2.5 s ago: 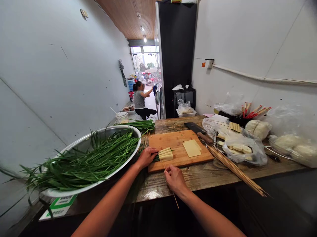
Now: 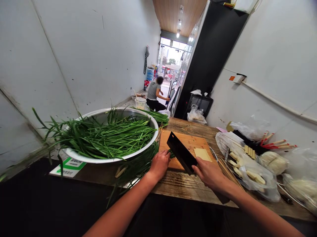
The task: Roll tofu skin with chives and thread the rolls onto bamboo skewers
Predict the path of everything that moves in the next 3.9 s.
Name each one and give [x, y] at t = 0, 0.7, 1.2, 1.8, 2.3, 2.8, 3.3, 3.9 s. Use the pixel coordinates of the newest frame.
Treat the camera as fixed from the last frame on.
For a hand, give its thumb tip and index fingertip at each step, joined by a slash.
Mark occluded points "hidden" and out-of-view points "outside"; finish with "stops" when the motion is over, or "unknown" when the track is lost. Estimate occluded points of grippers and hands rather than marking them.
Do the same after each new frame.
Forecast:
cleaver with wooden handle: [184, 155] [182, 154] [182, 155] [207, 146] [203, 149] [203, 149] [201, 150] [217, 144]
small bunch of green chives: [142, 165] [142, 163] [142, 165] [145, 165] [181, 148] stops
left hand: [169, 157]/[172, 156] [169, 158]/[171, 160] [169, 157]/[170, 159] [154, 149]/[155, 149] [182, 151]/[182, 147] [182, 151]/[182, 150] [183, 151]/[183, 153] [180, 152]/[180, 141]
right hand: [194, 167]/[195, 167] [192, 166]/[193, 166] [192, 167]/[191, 166] [215, 161]/[215, 162] [210, 161]/[209, 160] [211, 162]/[209, 160] [211, 162]/[209, 162] [223, 157]/[222, 154]

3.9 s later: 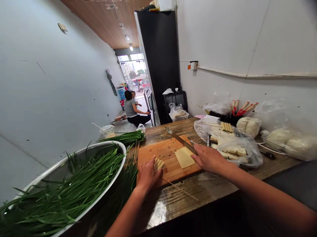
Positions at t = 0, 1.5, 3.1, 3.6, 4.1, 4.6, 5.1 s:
row of tofu skin chive rolls: [158, 164] [164, 156] [164, 161] stops
bamboo skewer: [179, 188] [179, 188] [179, 188] [179, 188] [163, 191] [163, 186] [161, 190]
bamboo skewer: hidden hidden [242, 220] [189, 165] [186, 167] stops
left hand: [160, 169]/[156, 156] [162, 161]/[166, 149] [164, 163]/[167, 158] [158, 168]/[161, 158] [157, 167]/[163, 156] [159, 164]/[164, 156] [161, 166]/[167, 155]
right hand: [195, 156]/[195, 152] [238, 173]/[238, 179] outside [196, 177]/[193, 175] [164, 194]/[164, 200] [164, 190]/[163, 195] [162, 199]/[161, 203]

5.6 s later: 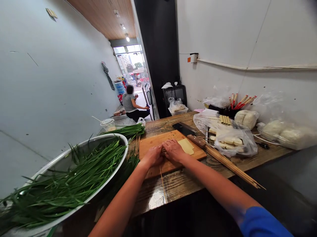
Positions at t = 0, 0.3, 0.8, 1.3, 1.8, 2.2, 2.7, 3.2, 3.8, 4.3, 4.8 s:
bamboo skewer: [185, 155] [184, 154] [184, 153] [188, 167] [191, 182] [185, 180] [189, 180] [182, 176] [181, 176] [190, 150] [182, 141]
left hand: [161, 156]/[164, 150] [161, 157]/[164, 151] [164, 155]/[165, 149] [165, 154]/[167, 145] [164, 155]/[169, 144] [164, 156]/[170, 145] [167, 154]/[167, 147] [168, 158]/[168, 147] [167, 159]/[168, 147] [165, 149]/[166, 152] [164, 150]/[165, 153]
right hand: [165, 153]/[163, 146] [164, 151]/[160, 146] [188, 158]/[189, 158] [195, 175]/[190, 172] [207, 208]/[200, 201] [202, 206]/[195, 201] [203, 208]/[194, 195] [197, 207]/[189, 195] [196, 206]/[188, 195] [199, 167]/[194, 160] [178, 151]/[179, 153]

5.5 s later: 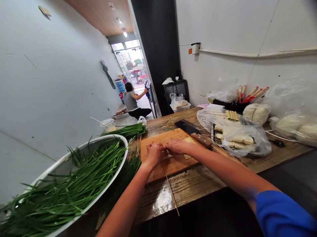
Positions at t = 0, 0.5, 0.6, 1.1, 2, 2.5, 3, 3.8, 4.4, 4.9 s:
bamboo skewer: hidden hidden hidden [194, 147] [190, 189] [184, 176] [178, 175] stops
right hand: [170, 151]/[169, 151] [171, 152]/[169, 153] [173, 151]/[170, 151] [204, 159]/[201, 158] [205, 213]/[199, 202] [193, 201]/[188, 183] [190, 200]/[182, 183] [189, 199]/[181, 183] stops

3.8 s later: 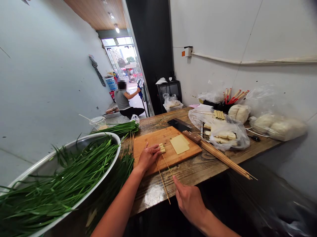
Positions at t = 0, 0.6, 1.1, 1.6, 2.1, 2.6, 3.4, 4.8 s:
bamboo skewer: [169, 169] [170, 169] [170, 169] [169, 168] [168, 168] [167, 167] [166, 166] [165, 164]
right hand: [180, 190]/[173, 176] [180, 190]/[173, 176] [179, 189]/[173, 175] [177, 187]/[171, 175] [176, 186]/[170, 173] [175, 183]/[169, 172] [171, 180]/[166, 171] [169, 175]/[165, 167]

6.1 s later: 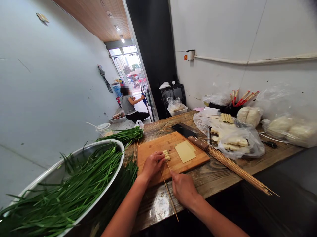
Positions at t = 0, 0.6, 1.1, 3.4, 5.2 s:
row of tofu skin chive rolls: [165, 156] [160, 158] [162, 159] [173, 133] [227, 124]
bamboo skewer: [169, 194] [169, 194] [169, 194] [183, 177] hidden
bamboo skewer: [170, 170] [168, 166] [173, 174] [191, 177] hidden
left hand: [165, 159]/[168, 156] [181, 177]/[181, 163] [173, 159]/[166, 151] unknown
right hand: [175, 181]/[171, 173] [176, 181]/[174, 186] [176, 178]/[171, 175] [187, 191]/[185, 195] [188, 161]/[187, 163]

